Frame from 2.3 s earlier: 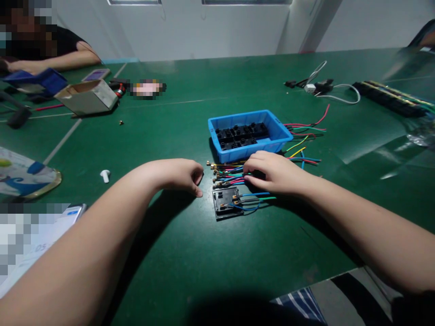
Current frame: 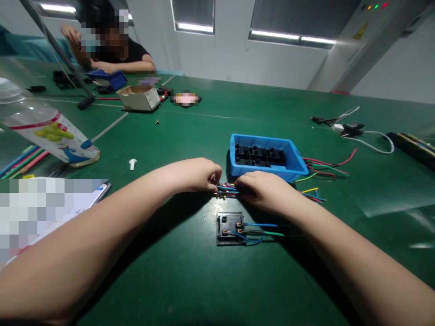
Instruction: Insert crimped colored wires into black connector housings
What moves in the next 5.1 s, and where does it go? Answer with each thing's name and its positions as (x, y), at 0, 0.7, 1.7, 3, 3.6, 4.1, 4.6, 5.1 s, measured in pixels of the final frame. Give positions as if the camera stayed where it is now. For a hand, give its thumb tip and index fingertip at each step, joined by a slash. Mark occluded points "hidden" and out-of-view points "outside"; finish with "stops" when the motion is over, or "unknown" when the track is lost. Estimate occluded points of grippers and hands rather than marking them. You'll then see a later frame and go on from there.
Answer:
bundle of colored crimped wires: (235, 189) (246, 194) (246, 194) (247, 197) (250, 195) (250, 189) stops
yellow crimped wire: hidden hidden (252, 177) (268, 203) (270, 198) (268, 196) (257, 211) (253, 220)
left hand: (216, 191)/(215, 185) (211, 186)/(216, 190) (230, 176)/(231, 172) (225, 204)/(225, 206) (233, 205)/(229, 204) (235, 201)/(229, 201) (233, 213)/(226, 215) (229, 218)/(221, 223)
right hand: (243, 195)/(237, 188) (273, 187)/(263, 187) (263, 181)/(258, 184) (267, 217)/(270, 225) (272, 206)/(280, 215) (265, 204)/(267, 207) (258, 216)/(264, 224) (253, 224)/(263, 234)

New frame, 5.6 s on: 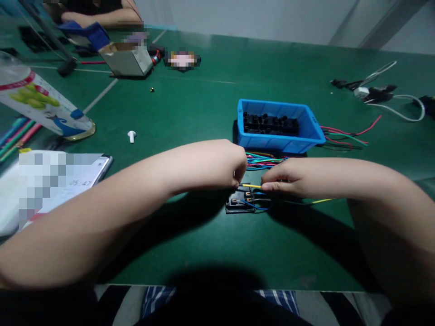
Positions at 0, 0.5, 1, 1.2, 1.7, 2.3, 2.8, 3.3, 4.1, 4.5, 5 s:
left hand: (235, 183)/(234, 188) (234, 182)/(234, 186) (233, 183)/(241, 180) (232, 183)/(241, 180) (235, 183)/(236, 187) (236, 184)/(235, 187) (235, 184)/(232, 189) stops
right hand: (261, 190)/(273, 199) (260, 189)/(261, 194) (263, 190)/(264, 199) (264, 190)/(262, 198) (266, 189)/(263, 198) (265, 190)/(262, 198) (265, 191)/(265, 199) stops

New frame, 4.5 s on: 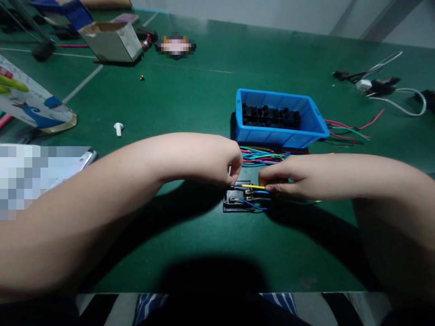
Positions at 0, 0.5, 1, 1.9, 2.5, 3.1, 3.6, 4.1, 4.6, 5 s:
left hand: (230, 182)/(227, 186) (231, 184)/(226, 186) (232, 187)/(228, 186) (233, 189)/(235, 190) (232, 186)/(233, 187) (234, 187)/(232, 187) (232, 189)/(236, 189) (233, 189)/(235, 190) (235, 190)/(234, 191) (236, 192)/(234, 191)

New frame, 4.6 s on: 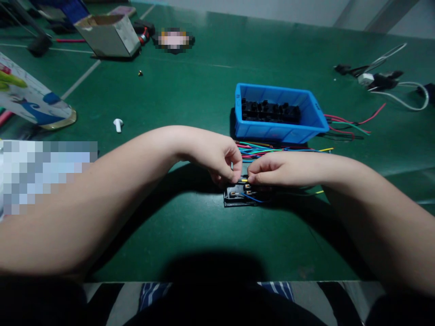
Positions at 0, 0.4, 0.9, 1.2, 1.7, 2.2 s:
left hand: (234, 184)/(233, 185) (235, 186)/(234, 185) (235, 186)/(233, 180) (237, 187)/(233, 176) (239, 188)/(234, 178) (239, 197)/(231, 183)
right hand: (247, 185)/(263, 190) (246, 188)/(264, 190) (245, 193)/(263, 189) stops

